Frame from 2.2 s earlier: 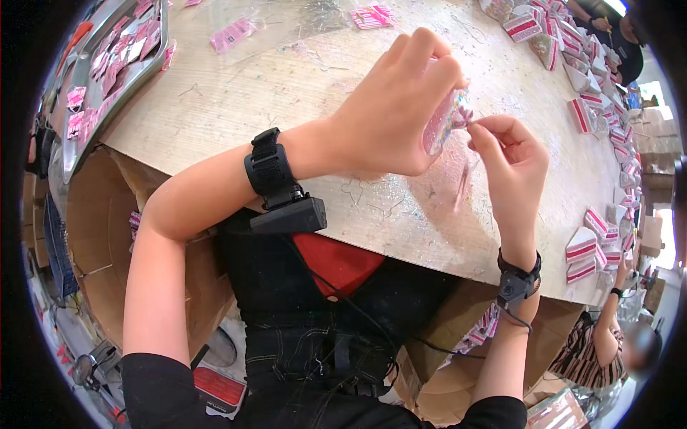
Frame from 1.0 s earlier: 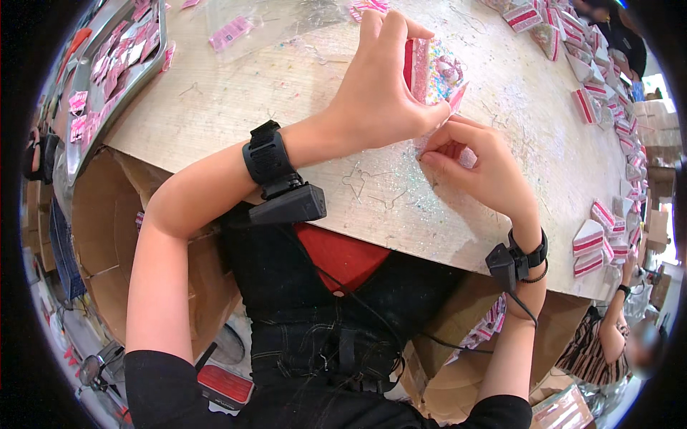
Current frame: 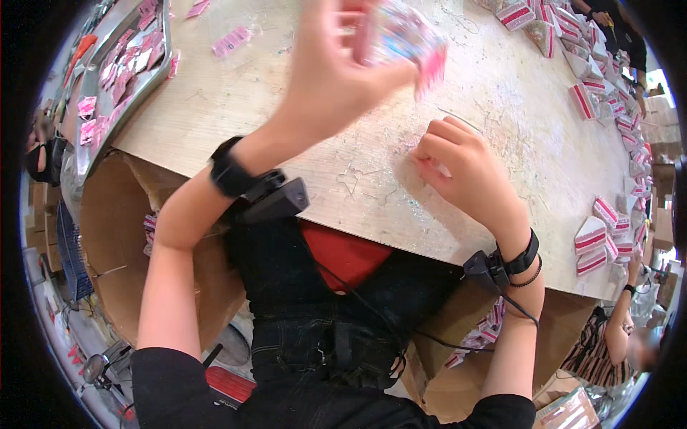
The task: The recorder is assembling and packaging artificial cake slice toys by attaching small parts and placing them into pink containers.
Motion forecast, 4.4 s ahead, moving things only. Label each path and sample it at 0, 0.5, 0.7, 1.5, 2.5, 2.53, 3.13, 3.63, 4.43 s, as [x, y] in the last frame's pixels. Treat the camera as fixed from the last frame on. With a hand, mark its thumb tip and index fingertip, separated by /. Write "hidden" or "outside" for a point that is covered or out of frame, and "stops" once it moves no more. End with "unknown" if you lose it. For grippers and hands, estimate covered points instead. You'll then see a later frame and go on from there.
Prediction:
sprinkled cake slice toy: [392, 34] [110, 281] hidden hidden hidden hidden hidden hidden hidden
pink paper tag: [432, 69] [109, 243] hidden hidden hidden hidden hidden hidden hidden
sprinkled cake slice toy: [591, 235] [591, 235] [591, 235] [591, 235] [591, 235] [591, 235] [599, 222] [465, 125] [447, 86]
left hand: [406, 63]/[382, 5] [114, 283]/[91, 283] [144, 262]/[133, 253] [412, 156]/[413, 133] [420, 156]/[422, 136] [421, 155]/[424, 137] [451, 119]/[447, 132] [461, 98]/[446, 83] [435, 119]/[447, 65]
right hand: [426, 166]/[432, 161] [433, 154]/[433, 150] [454, 137]/[447, 136] [476, 123]/[476, 115] [507, 128]/[505, 120] [515, 132]/[513, 123] [588, 210]/[607, 208] [501, 89]/[491, 82] [482, 125]/[488, 105]

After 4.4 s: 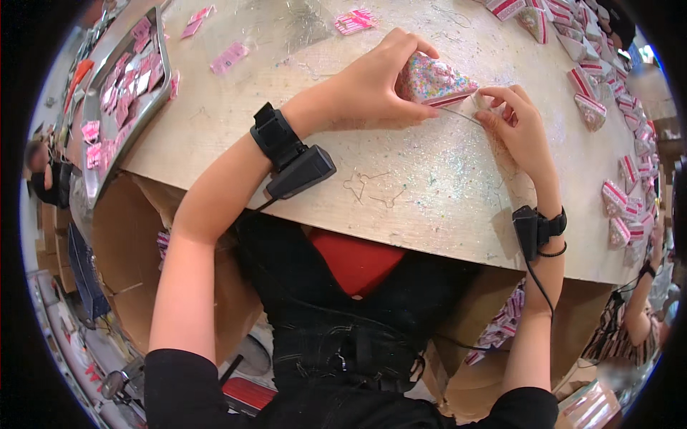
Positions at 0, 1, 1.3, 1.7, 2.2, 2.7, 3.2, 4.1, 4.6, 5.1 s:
pink paper tag: [354, 20] [354, 20] [370, 38] [365, 39] [366, 43] [392, 40] [379, 40] [413, 52] [413, 57] [415, 67]
left hand: [431, 116]/[436, 59] [366, 48]/[366, 29] [374, 45]/[371, 40] [374, 44]/[353, 28] [370, 46]/[353, 29] [394, 28]/[384, 14] [404, 29]/[396, 11] [431, 64]/[425, 35] [429, 67]/[429, 37] [433, 72]/[433, 38]
right hand: [479, 116]/[483, 95] [474, 116]/[488, 100] [476, 116]/[488, 101] [485, 122]/[495, 105] [481, 120]/[487, 103] [481, 117]/[496, 106] [483, 120]/[495, 106] [482, 120]/[495, 107] [483, 119]/[496, 111] [486, 119]/[503, 112]

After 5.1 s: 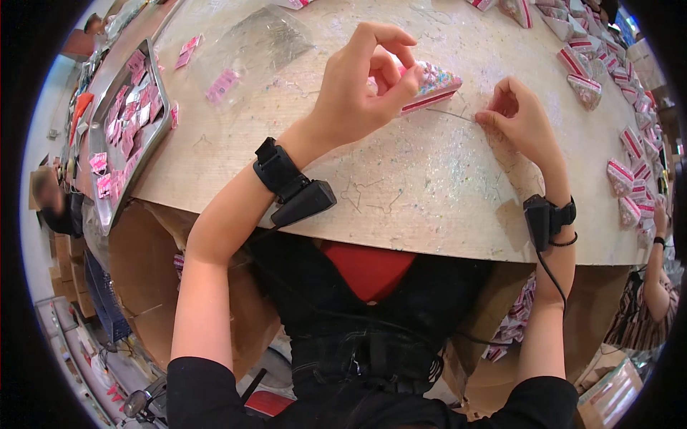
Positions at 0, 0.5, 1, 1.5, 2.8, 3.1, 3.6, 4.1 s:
sprinkled cake slice toy: [432, 86] [432, 86] [432, 86] [432, 86] [432, 86] [432, 86] [428, 85] [443, 141]
pink paper tag: [391, 75] [419, 108] [427, 106] [439, 112] hidden hidden hidden [484, 162]
left hand: [414, 76]/[408, 43] [454, 122]/[450, 93] [450, 116]/[448, 83] [448, 125]/[457, 92] [451, 139]/[452, 130] [453, 127]/[445, 121] [424, 76]/[431, 49] [449, 136]/[456, 122]
right hand: [478, 115]/[495, 105] [463, 132]/[487, 105] [468, 125]/[486, 115] [462, 137]/[488, 136] [463, 151]/[464, 153] [464, 125]/[464, 114] [474, 126]/[472, 125] [482, 123]/[478, 121]

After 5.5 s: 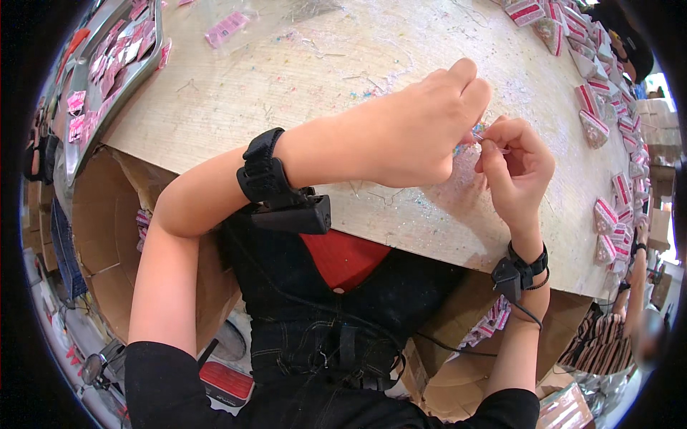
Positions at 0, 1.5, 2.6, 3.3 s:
sprinkled cake slice toy: [470, 137] [466, 137] [471, 149] [486, 134]
pink paper tag: [482, 179] [490, 181] [515, 171] [512, 165]
left hand: [454, 132]/[467, 117] [460, 151]/[491, 107] [468, 156]/[484, 124] [479, 159]/[485, 113]
right hand: [481, 145]/[483, 138] [489, 143]/[490, 134] [496, 143]/[500, 135] [526, 123]/[516, 102]

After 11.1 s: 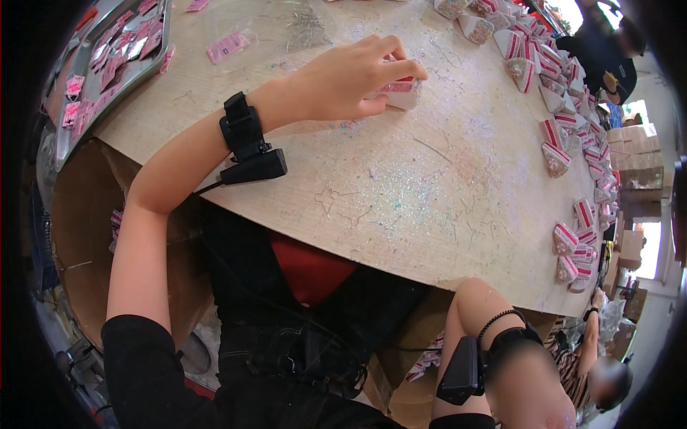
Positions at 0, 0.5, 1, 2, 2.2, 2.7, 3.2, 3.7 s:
sprinkled cake slice toy: hidden [401, 91] [408, 91] [403, 135] [394, 131] stops

